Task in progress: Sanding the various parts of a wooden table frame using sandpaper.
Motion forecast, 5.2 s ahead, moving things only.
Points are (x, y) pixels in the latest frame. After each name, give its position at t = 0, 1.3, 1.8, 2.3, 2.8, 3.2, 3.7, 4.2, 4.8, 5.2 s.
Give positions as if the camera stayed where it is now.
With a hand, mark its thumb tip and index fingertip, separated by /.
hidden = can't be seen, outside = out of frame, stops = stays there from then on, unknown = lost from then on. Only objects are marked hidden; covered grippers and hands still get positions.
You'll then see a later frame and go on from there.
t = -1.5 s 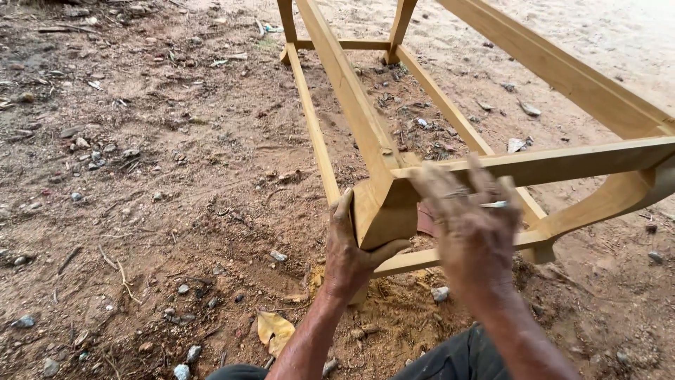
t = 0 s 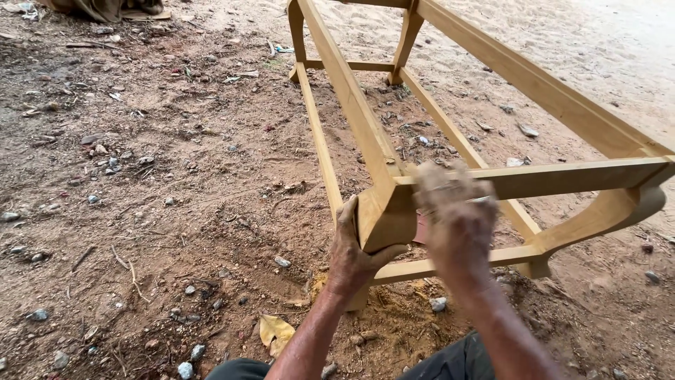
small folded piece of reddish-brown sandpaper: hidden (426, 315) (444, 315) (459, 340) (506, 283) (439, 204) (413, 207) (403, 211) (414, 214) (421, 214)
left hand: (406, 252)/(355, 197) (417, 217)/(422, 182) (439, 268)/(440, 207) (400, 258)/(371, 249) (367, 181)/(367, 184) (359, 189)/(367, 185) (357, 189)/(362, 189) (355, 192)/(365, 200) (352, 190)/(364, 191) (355, 188)/(367, 192)
right hand: (418, 200)/(425, 173) (434, 310)/(423, 308) (473, 309)/(443, 306) (492, 330)/(455, 325) (519, 273)/(513, 261) (451, 206)/(460, 190) (410, 210)/(420, 203) (404, 211)/(411, 212) (410, 216)/(429, 218) (416, 215)/(432, 219)

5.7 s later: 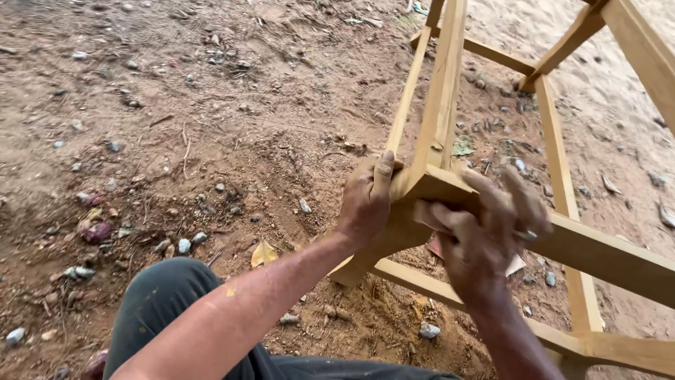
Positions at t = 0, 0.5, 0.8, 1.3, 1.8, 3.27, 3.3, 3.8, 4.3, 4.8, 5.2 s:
small folded piece of reddish-brown sandpaper: (425, 213) (412, 207) (408, 204) (417, 208) (443, 222) (449, 228) (448, 226) (403, 213) (419, 215) (443, 233) (435, 231)
left hand: (385, 156)/(395, 172) (391, 169)/(392, 159) (382, 158)/(398, 176) (384, 162)/(397, 176) (382, 158)/(400, 174) (377, 157)/(397, 175) (377, 158)/(397, 175) (379, 160)/(398, 181) (376, 160)/(398, 178) (376, 158)/(395, 179) (367, 156)/(395, 176)
right hand: (426, 205)/(435, 222) (420, 204)/(430, 207) (411, 203)/(423, 212) (411, 205)/(428, 217) (421, 212)/(444, 226) (423, 212)/(445, 229) (426, 211)/(447, 228) (399, 200)/(415, 219) (414, 209)/(429, 228) (423, 221)/(443, 235) (416, 216)/(435, 235)

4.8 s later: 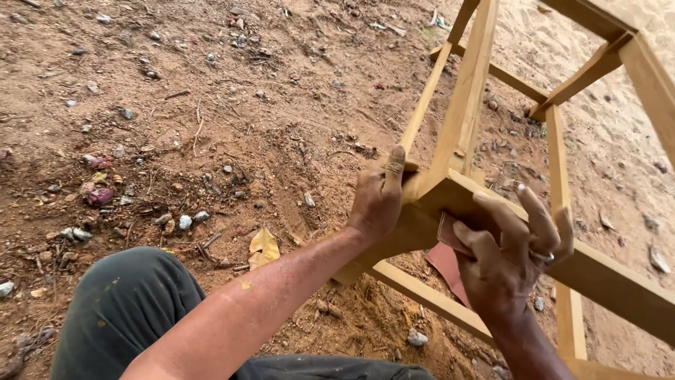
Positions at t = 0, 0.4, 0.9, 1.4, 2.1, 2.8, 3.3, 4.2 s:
small folded piece of reddish-brown sandpaper: (451, 232) (445, 228) (414, 198) (439, 188) (442, 170) (479, 190) (451, 171) (461, 194)
right hand: (433, 218)/(452, 234) (428, 213)/(444, 232) (412, 186)/(427, 205) (435, 186)/(451, 199) (432, 177)/(445, 165) (461, 190)/(468, 177) (439, 180)/(449, 174) (447, 196)/(469, 198)

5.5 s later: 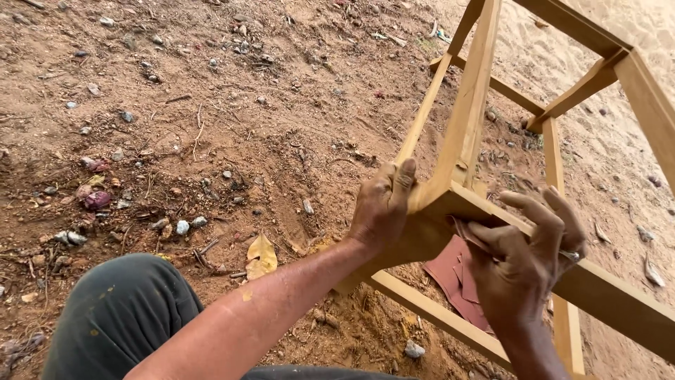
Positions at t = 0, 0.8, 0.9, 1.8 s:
small folded piece of reddish-brown sandpaper: (467, 232) (454, 237) (453, 225) (518, 201)
right hand: (456, 219)/(473, 236) (445, 220)/(461, 240) (451, 214)/(465, 235) (513, 187)/(519, 219)

